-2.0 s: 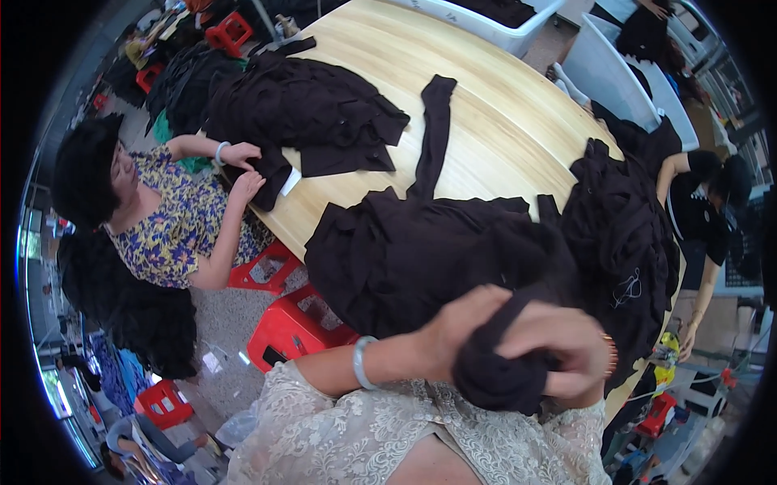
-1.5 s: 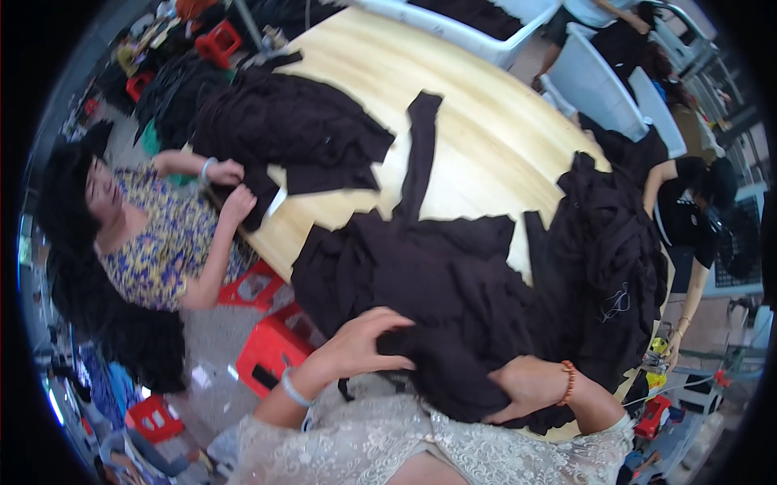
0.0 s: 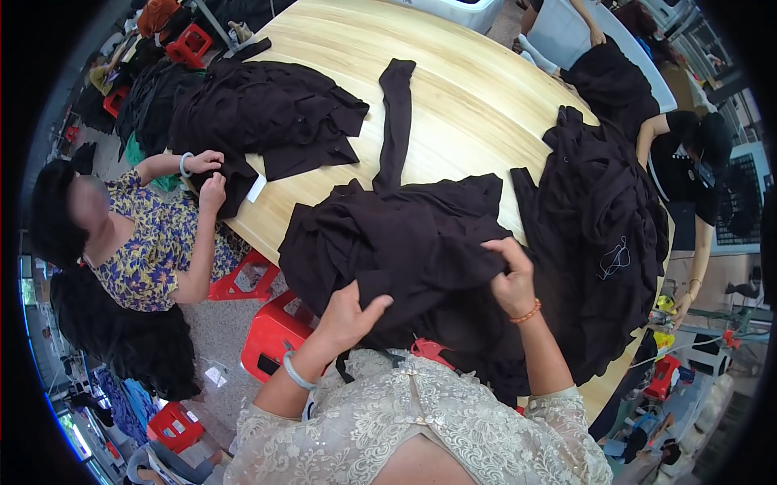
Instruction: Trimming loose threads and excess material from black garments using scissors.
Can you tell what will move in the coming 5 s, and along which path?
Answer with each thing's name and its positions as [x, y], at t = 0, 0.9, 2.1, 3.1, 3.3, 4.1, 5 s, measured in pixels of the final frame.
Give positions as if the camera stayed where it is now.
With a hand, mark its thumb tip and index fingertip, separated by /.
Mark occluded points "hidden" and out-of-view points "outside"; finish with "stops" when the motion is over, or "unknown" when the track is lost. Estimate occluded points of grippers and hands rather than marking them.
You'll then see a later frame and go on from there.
red-handled corded thread trimmer: [430, 352] [430, 352] [440, 358] [468, 327] [471, 322] [463, 302] [480, 346]
black buttoned shirt: [425, 261] [436, 257] [447, 258] stops
left hand: [392, 300]/[384, 284] [408, 334]/[396, 300] [416, 250]/[420, 259] [401, 257]/[406, 264] [392, 236]/[399, 244] [393, 235]/[398, 239] [421, 286]/[418, 285]
right hand: [492, 260]/[486, 247] [466, 268]/[474, 240] [455, 372]/[458, 345] [477, 349]/[482, 334] [480, 343]/[482, 324] [473, 328]/[480, 312] [490, 366]/[495, 350]

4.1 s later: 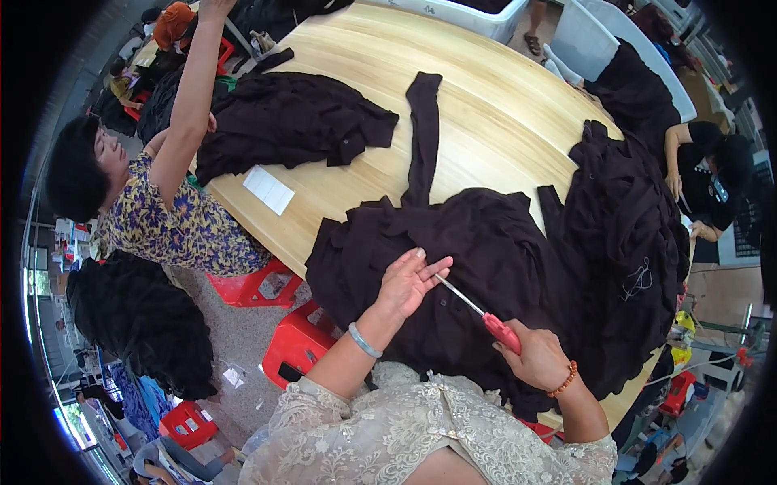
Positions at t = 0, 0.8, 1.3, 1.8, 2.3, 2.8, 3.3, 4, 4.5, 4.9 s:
red-handled corded thread trimmer: [489, 320] [504, 363] [496, 361] [519, 370] [508, 382] [501, 365] [533, 182] [483, 326] [543, 327] [616, 303]
black buttoned shirt: [461, 273] [461, 273] [461, 273] [461, 273] [461, 273] [489, 272] [493, 136] [512, 188] stops
black buttoned shirt: hidden hidden hidden hidden hidden hidden [435, 279] [432, 285] [433, 298] [460, 281]
left hand: [420, 251]/[425, 255] [447, 301]/[443, 301] [421, 300]/[422, 298] [444, 340]/[438, 323] [440, 328]/[439, 324] [427, 291]/[435, 280] [348, 23]/[350, 25] [327, 256]/[330, 258] [334, 253]/[334, 263] [340, 151]/[357, 129]
right hand: [497, 345]/[505, 329] [512, 382]/[518, 367] [508, 380]/[511, 365] [524, 386]/[526, 366] [519, 399]/[521, 383] [516, 380]/[512, 362] [548, 206]/[544, 181] [482, 361]/[488, 347] [529, 363]/[537, 354] [578, 330]/[583, 318]

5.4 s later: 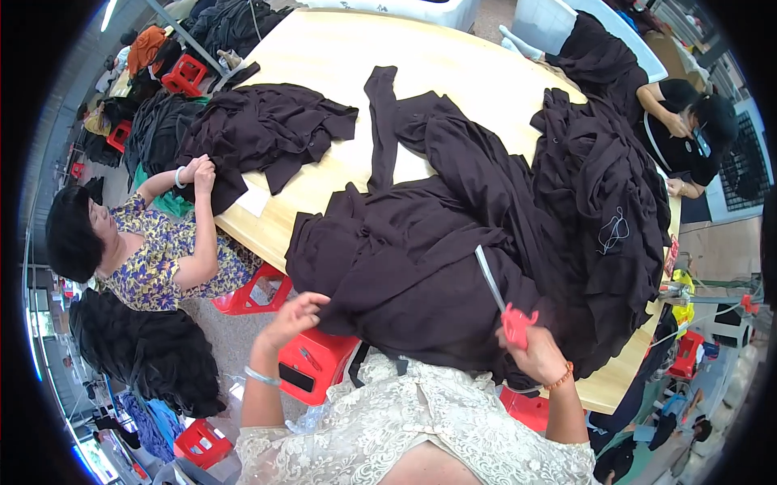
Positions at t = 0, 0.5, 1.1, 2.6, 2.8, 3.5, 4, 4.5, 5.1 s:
red-handled corded thread trimmer: [507, 314] [454, 206] [595, 273] [465, 319] [454, 323] [441, 337] [439, 338] [441, 339] [468, 317]
black buttoned shirt: [419, 285] [430, 275] [418, 269] [439, 285] [439, 285] [439, 285] [439, 285] [439, 285] [439, 277]
left hand: [318, 322]/[325, 304] [379, 300]/[373, 278] [259, 220]/[270, 193] [390, 285]/[384, 280] [387, 287]/[384, 282] [359, 313]/[355, 309] [360, 319]/[360, 313] [362, 322]/[363, 315] [401, 276]/[385, 260]
right hand: [510, 340]/[505, 334] [458, 249]/[473, 236] [554, 329]/[557, 311] [481, 339]/[488, 325] [472, 341]/[480, 327] [461, 354]/[465, 336] [456, 356]/[459, 338] [458, 354]/[461, 337] [475, 337]/[476, 320]

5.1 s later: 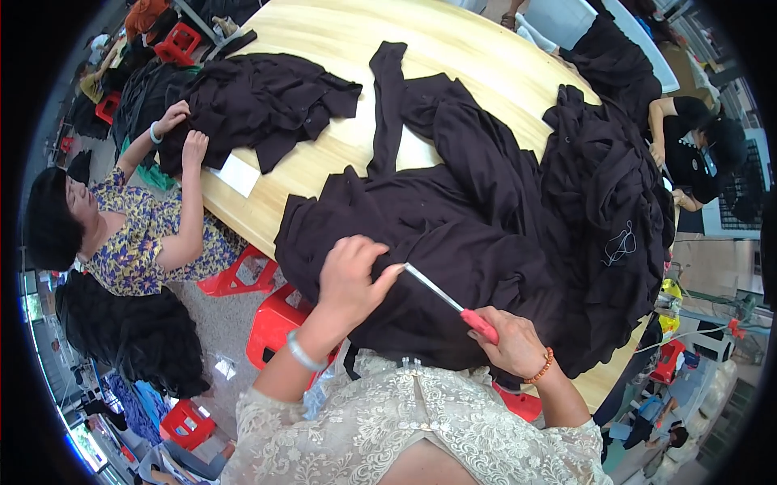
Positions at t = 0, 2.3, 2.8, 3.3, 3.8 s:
red-handled corded thread trimmer: [467, 315] [458, 277] [465, 277] [463, 314] [434, 318]
black buttoned shirt: [437, 269] [432, 268] [432, 268] [432, 268] [467, 215]
left hand: [400, 269]/[383, 251] [377, 224]/[380, 222] [376, 222]/[380, 227] [386, 230]/[384, 236] [362, 112]/[373, 73]
right hand: [474, 336]/[476, 319] [466, 305]/[479, 295] [471, 303]/[480, 290] [477, 339]/[488, 327] [456, 337]/[460, 319]

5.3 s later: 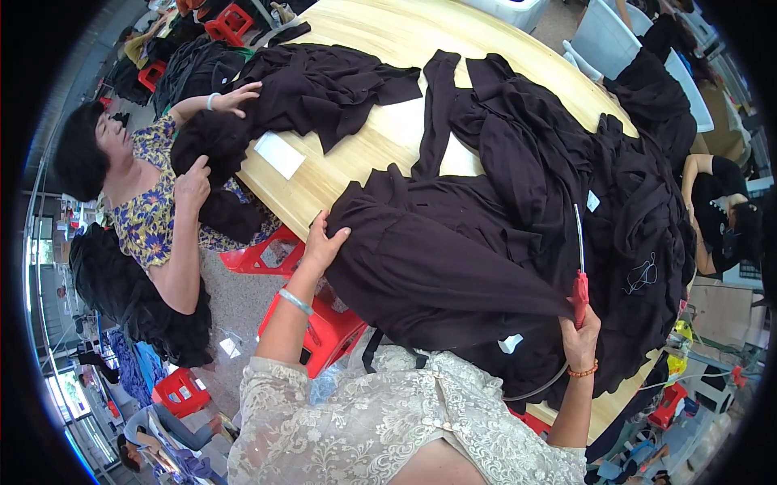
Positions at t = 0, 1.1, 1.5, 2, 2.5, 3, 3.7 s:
red-handled corded thread trimmer: [580, 279] hidden [564, 343] [539, 303] [511, 324] [505, 329] [500, 336]
black buttoned shirt: [437, 273] [566, 213] [463, 292] [473, 290] stops
left hand: [346, 230]/[324, 210] [312, 142]/[318, 102] [366, 317]/[363, 292] [405, 310]/[400, 284] [442, 283]/[437, 278] [440, 282]/[437, 274] [413, 303]/[411, 295]
right hand: [564, 314]/[567, 302] [728, 347]/[741, 337] [553, 378]/[561, 368] [537, 330]/[548, 322] [520, 344]/[526, 328] [514, 349]/[522, 335] [506, 356]/[511, 339]

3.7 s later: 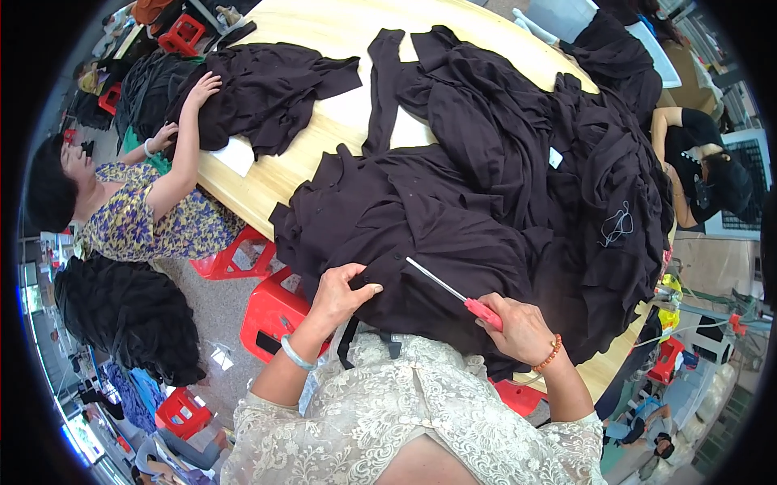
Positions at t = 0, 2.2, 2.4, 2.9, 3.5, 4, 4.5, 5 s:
red-handled corded thread trimmer: [471, 304] [471, 265] [462, 253] [449, 250] [447, 335] [559, 173] [499, 247] [472, 256]
black buttoned shirt: [437, 264] [437, 264] [437, 264] [437, 264] [467, 254] [492, 49] [486, 113] [486, 113]
left hand: [377, 282]/[375, 274] [395, 188]/[402, 194] [395, 191]/[401, 198] [393, 190]/[399, 198] [361, 196]/[379, 209] outside [381, 276]/[356, 240] [391, 319]/[378, 299]
right hand: [481, 324]/[484, 306] [477, 291]/[483, 278] [471, 280]/[480, 270] [460, 277]/[472, 266] [459, 355]/[450, 335] [560, 201]/[572, 186] [496, 264]/[508, 271] [482, 279]/[494, 272]

